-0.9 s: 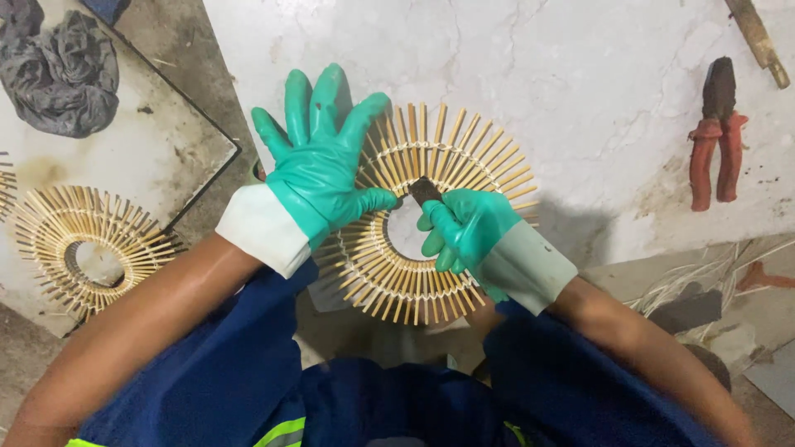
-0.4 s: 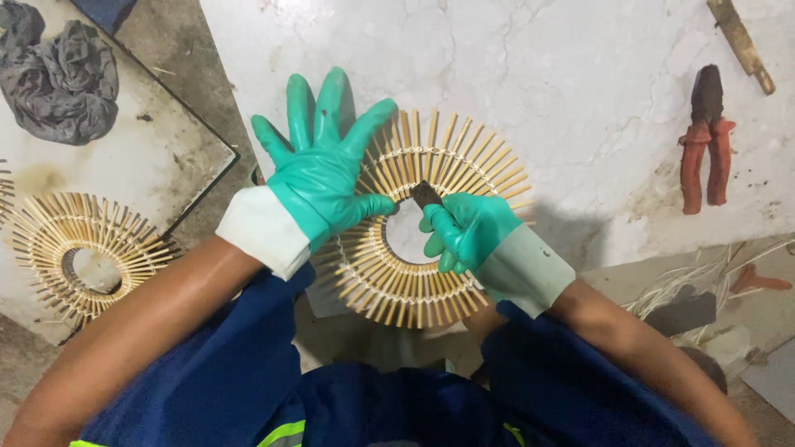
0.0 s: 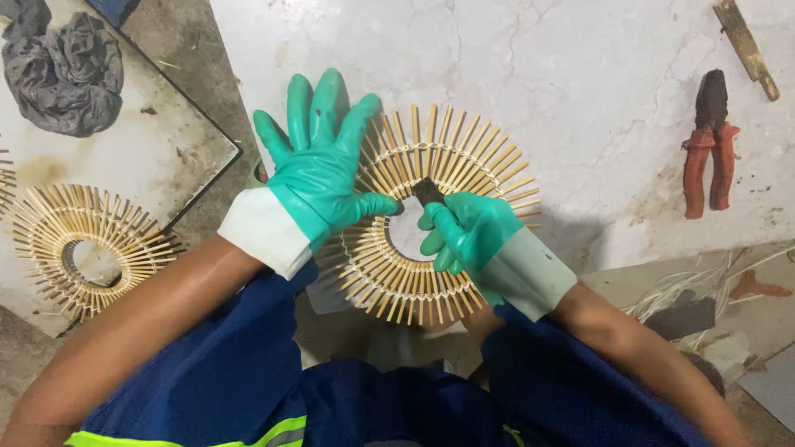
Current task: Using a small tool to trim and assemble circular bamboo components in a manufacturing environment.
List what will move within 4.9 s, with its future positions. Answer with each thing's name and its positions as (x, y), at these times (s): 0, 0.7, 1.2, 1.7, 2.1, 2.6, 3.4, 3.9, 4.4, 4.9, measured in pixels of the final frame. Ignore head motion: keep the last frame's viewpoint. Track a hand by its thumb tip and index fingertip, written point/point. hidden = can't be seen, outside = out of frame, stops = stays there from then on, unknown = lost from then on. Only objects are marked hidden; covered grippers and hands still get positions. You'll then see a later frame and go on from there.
left hand: (393, 219)/(370, 100) (390, 221)/(391, 109) (388, 224)/(363, 96) (396, 221)/(385, 104) (389, 221)/(382, 96) (390, 219)/(364, 93) (364, 189)/(362, 124) (358, 175)/(364, 143) (363, 172)/(365, 154) (363, 166)/(371, 141)
right hand: (435, 211)/(430, 232) (432, 212)/(423, 229) (442, 207)/(433, 219) (431, 214)/(427, 224) (431, 211)/(424, 223) (431, 208)/(426, 221) (436, 210)/(430, 210) stops

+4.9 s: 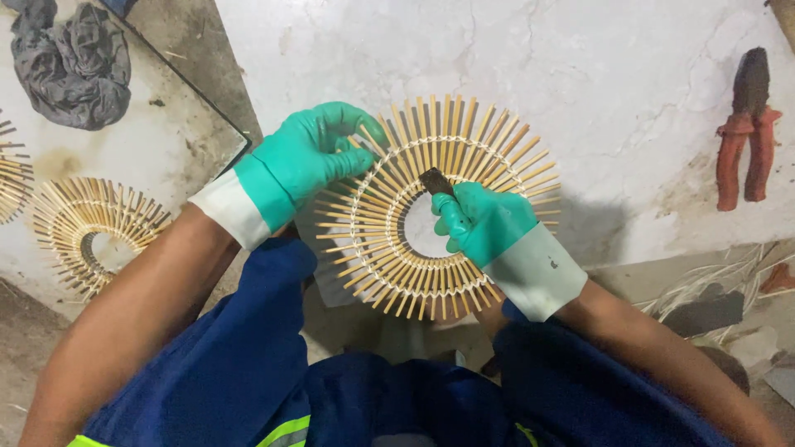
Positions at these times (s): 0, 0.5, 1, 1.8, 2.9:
small dark metal blade tool: (440, 186) (440, 185) (441, 188) (438, 190) (427, 200)
left hand: (370, 162)/(377, 136) (352, 157)/(355, 153) (361, 176)/(366, 137) (372, 162)/(372, 147) (373, 165)/(374, 141)
right hand: (444, 205)/(441, 209) (446, 205)/(440, 206) (445, 207)/(445, 207) (449, 215)/(440, 223) (433, 218)/(449, 226)

